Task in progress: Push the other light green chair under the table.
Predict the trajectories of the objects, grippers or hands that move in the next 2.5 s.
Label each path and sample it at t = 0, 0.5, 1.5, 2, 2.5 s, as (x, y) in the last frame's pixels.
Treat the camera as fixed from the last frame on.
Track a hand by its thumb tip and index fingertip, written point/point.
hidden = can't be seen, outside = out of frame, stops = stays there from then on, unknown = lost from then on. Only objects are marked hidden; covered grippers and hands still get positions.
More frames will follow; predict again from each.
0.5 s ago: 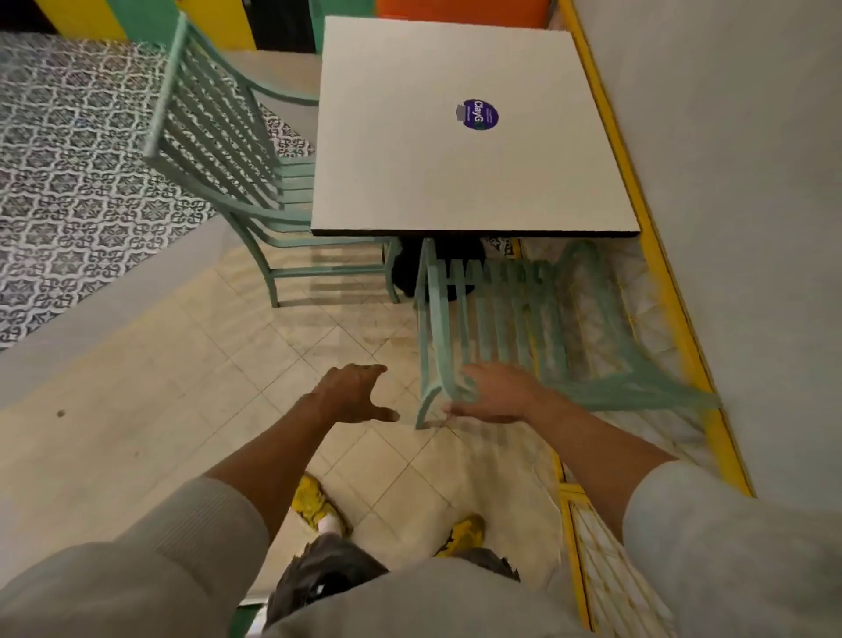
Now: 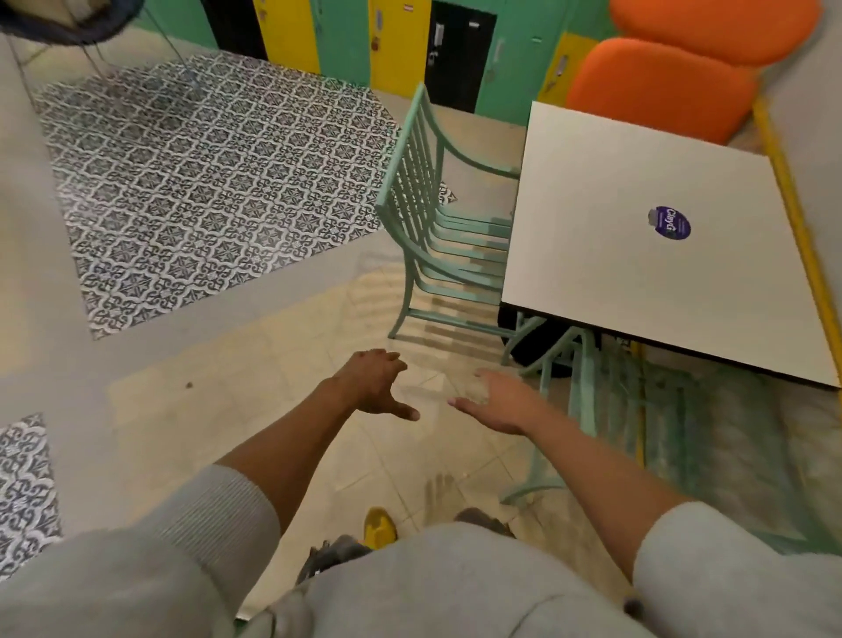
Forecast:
light green slatted chair: (447, 237) (447, 237) (447, 208) (453, 210) (456, 203)
left hand: (422, 413)/(405, 361) (362, 250)/(372, 205) (403, 122)/(422, 131) (409, 121)/(419, 130) (409, 103)/(419, 112)
right hand: (447, 397)/(476, 367) (394, 250)/(422, 246) (380, 168)/(398, 189) (389, 176)/(405, 185) (383, 158)/(407, 173)

